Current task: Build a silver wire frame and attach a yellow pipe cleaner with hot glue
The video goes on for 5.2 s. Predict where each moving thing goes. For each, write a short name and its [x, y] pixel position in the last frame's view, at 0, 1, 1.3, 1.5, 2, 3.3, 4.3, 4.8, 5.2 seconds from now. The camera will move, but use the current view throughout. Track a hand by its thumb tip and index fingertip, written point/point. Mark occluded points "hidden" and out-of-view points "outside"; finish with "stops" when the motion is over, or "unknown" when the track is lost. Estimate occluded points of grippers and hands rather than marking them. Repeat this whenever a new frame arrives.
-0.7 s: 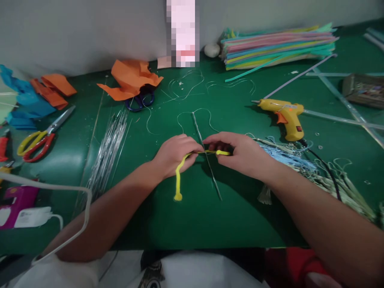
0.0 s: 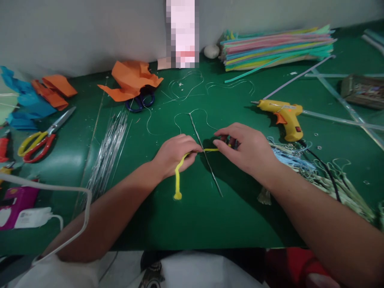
silver wire frame: [203, 148] [200, 144] [200, 143] [199, 143] [197, 140] [198, 146] [198, 145] [197, 146] [198, 149]
yellow pipe cleaner: [187, 155] [187, 153] [186, 150] [186, 149] [182, 134] [178, 136] stops
yellow hot glue gun: [285, 114] [285, 114] [285, 114] [285, 114] [285, 114] [285, 112] [338, 71] [288, 77] [260, 58]
left hand: [195, 152]/[202, 154] [196, 149]/[200, 150] [195, 147]/[199, 147] [193, 146]/[198, 146] [184, 135]/[184, 132] [216, 179]/[214, 180] [220, 181]/[224, 180] [216, 172]/[224, 174] [203, 139]/[205, 129]
right hand: [217, 141]/[215, 138] [215, 144]/[222, 139] [216, 142]/[230, 137] [212, 154]/[221, 156] [219, 168]/[219, 170] [285, 129]/[298, 130] [335, 120]/[305, 112] [271, 110]/[273, 107] [257, 99]/[248, 84]

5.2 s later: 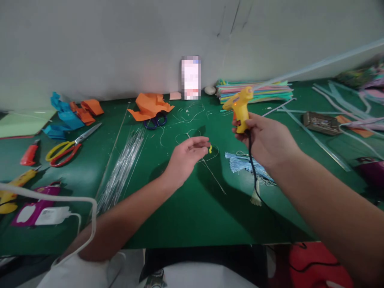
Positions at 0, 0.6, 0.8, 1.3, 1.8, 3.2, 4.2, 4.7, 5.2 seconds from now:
silver wire frame: [203, 159] [203, 159] [202, 158] [197, 164] [198, 163] [197, 159] [196, 158] [196, 153] [195, 154]
yellow pipe cleaner: [210, 149] [210, 149] [196, 144] [195, 146] [198, 146] [187, 144] stops
yellow hot glue gun: [241, 104] [183, 134] [183, 136] [180, 147] [182, 147] [175, 156] [176, 149] [182, 153] [181, 155]
left hand: [208, 149]/[209, 142] [192, 140]/[195, 144] [191, 142]/[194, 147] [185, 153]/[187, 161] [188, 155]/[191, 162] [174, 168]/[177, 178] [172, 159]/[180, 170] [178, 161]/[189, 173] [178, 162]/[190, 173]
right hand: [242, 125]/[236, 116] [202, 172]/[201, 170] [216, 175]/[218, 180] [213, 165]/[210, 165] [212, 163]/[211, 167] [209, 162]/[210, 167] [210, 162]/[209, 166] [207, 162]/[208, 165] [207, 161]/[208, 164]

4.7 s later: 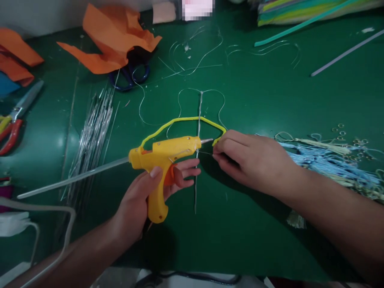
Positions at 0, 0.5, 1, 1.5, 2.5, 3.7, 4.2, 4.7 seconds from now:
silver wire frame: [199, 136] [198, 137] [197, 148] [197, 143] stops
yellow hot glue gun: [161, 159] [162, 162] [158, 158] [143, 157] [149, 161] stops
left hand: [162, 160]/[183, 184] [163, 161]/[186, 184] [161, 160]/[183, 182] [152, 163]/[160, 184] [158, 169]/[160, 191] stops

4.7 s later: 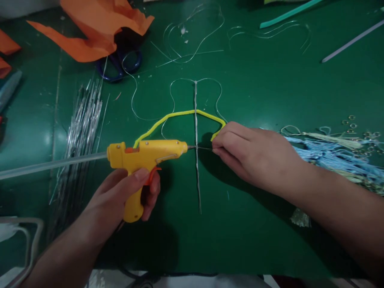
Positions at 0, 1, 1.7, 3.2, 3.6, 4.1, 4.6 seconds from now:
left hand: [151, 168]/[155, 192] [151, 166]/[149, 193] [155, 168]/[145, 196] [153, 168]/[147, 193] [152, 169]/[165, 184] [150, 171]/[159, 186] [149, 167]/[157, 187]

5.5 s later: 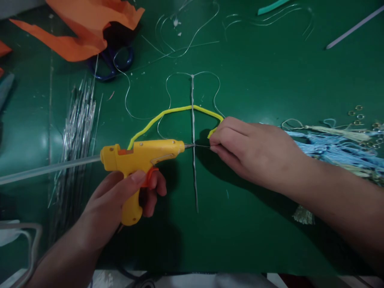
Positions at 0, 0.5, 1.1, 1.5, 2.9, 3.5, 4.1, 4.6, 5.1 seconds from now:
silver wire frame: [194, 136] [194, 136] [194, 137] [193, 137] [191, 124] [191, 124] [191, 124] [191, 124] [192, 139]
yellow hot glue gun: [137, 160] [137, 159] [137, 160] [137, 160] [135, 152] [274, 25] [322, 75] [312, 95] [323, 94]
left hand: [148, 168]/[152, 188] [147, 168]/[149, 188] [148, 169]/[150, 189] [150, 171]/[160, 185] [136, 164]/[159, 179] unknown
right hand: [215, 145]/[215, 148] [216, 145]/[215, 147] [216, 145]/[216, 147] [216, 146]/[215, 148] [219, 148]/[218, 141] unknown

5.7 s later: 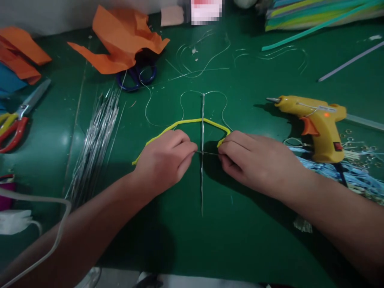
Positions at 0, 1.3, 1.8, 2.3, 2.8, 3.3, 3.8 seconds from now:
right hand: [225, 154]/[224, 156] [221, 153]/[222, 156] [222, 153]/[223, 156] [220, 156]/[220, 155] [225, 154]/[235, 157] [221, 157]/[218, 154] [220, 155]/[221, 155]

